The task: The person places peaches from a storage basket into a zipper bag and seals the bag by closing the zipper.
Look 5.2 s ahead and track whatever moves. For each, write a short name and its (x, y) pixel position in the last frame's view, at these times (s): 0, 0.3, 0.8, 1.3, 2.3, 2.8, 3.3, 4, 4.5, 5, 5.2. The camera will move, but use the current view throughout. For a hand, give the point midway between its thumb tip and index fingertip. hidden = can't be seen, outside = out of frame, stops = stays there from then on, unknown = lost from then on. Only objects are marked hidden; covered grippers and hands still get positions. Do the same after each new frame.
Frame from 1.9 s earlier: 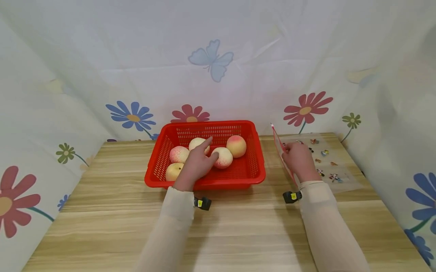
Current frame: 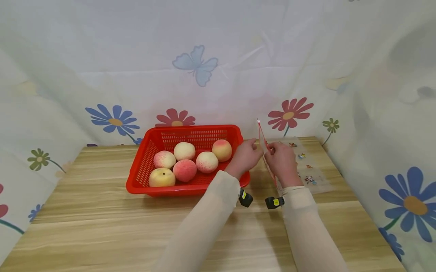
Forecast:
clear zipper bag with pink seal and cartoon print: (297, 163) (296, 164) (295, 163) (285, 159) (293, 152) (288, 154) (282, 154) stops
left hand: (255, 145) (258, 145) (259, 147) (256, 143) (251, 144) (251, 144) (249, 143) (239, 146) (227, 150) (215, 152) (211, 155)
right hand: (262, 149) (262, 149) (261, 150) (281, 145) (298, 133) (287, 136) (280, 139) stops

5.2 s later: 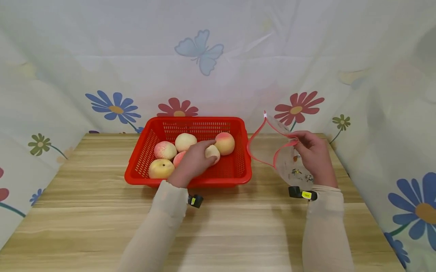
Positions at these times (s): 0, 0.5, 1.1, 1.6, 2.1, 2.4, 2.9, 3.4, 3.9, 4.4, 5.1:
deep pink peach: (181, 160) (184, 161) (188, 161) (188, 161) (190, 160) (192, 158) (196, 156) (204, 153) (214, 152) (225, 149) (236, 143)
left hand: (213, 149) (202, 151) (192, 155) (193, 159) (194, 158) (193, 155) (195, 153) (203, 151) (212, 149) (220, 147) (230, 141)
right hand: (284, 137) (284, 137) (284, 137) (284, 137) (283, 137) (283, 136) (280, 137) (278, 137) (276, 138) stops

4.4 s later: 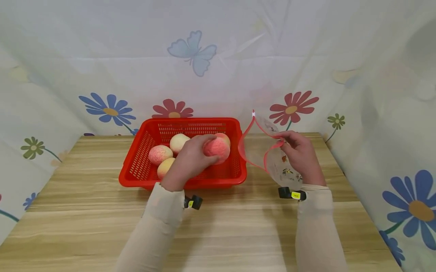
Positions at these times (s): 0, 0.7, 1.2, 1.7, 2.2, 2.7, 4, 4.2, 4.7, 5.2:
deep pink peach: (217, 150) (226, 144) (236, 142) (246, 144) (248, 149) (278, 160) stops
left hand: (215, 147) (224, 142) (232, 139) (241, 143) (243, 147) (243, 147) (220, 148) (214, 149) (207, 151) (201, 153)

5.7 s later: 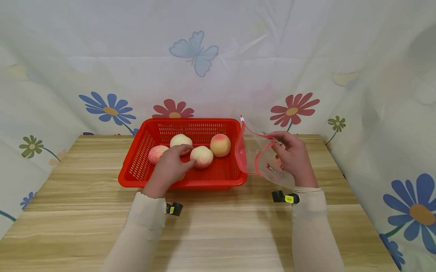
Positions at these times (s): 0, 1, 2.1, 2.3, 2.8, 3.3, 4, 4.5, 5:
yellow peach: (171, 170) (173, 171) (175, 171) (175, 171) (175, 170) (179, 168) (188, 166) (201, 168) (208, 165)
left hand: (191, 154) (178, 161) (179, 169) (180, 169) (179, 170) (181, 163) (189, 160) (201, 161) (206, 157)

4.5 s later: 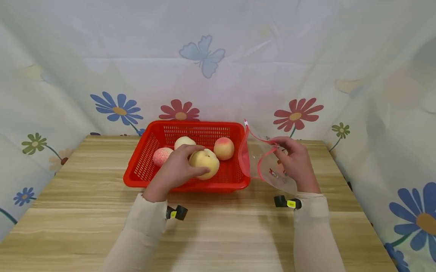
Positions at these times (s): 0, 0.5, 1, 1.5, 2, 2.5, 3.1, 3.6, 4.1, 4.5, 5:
yellow peach: (204, 164) (211, 161) (217, 157) (222, 155) (227, 154) (234, 154) (240, 156) (243, 157) (248, 158) (253, 155) (273, 177)
left hand: (204, 159) (210, 156) (215, 151) (220, 151) (224, 150) (230, 150) (236, 153) (240, 154) (246, 158) (247, 155) (243, 156)

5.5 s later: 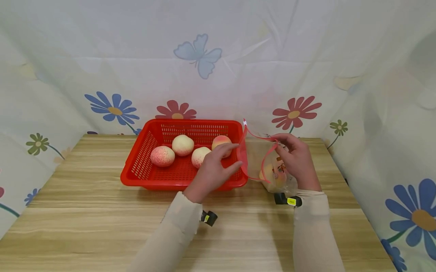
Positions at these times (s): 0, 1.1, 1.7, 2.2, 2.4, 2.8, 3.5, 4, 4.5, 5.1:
cream peach with pink speckles: (202, 157) (202, 157) (202, 157) (202, 157) (202, 157) (202, 157) (203, 157) (203, 159) (204, 155) (209, 150)
left hand: (236, 154) (221, 145) (212, 135) (211, 134) (210, 140) (210, 147) (208, 156) (208, 158) (209, 154) (213, 147)

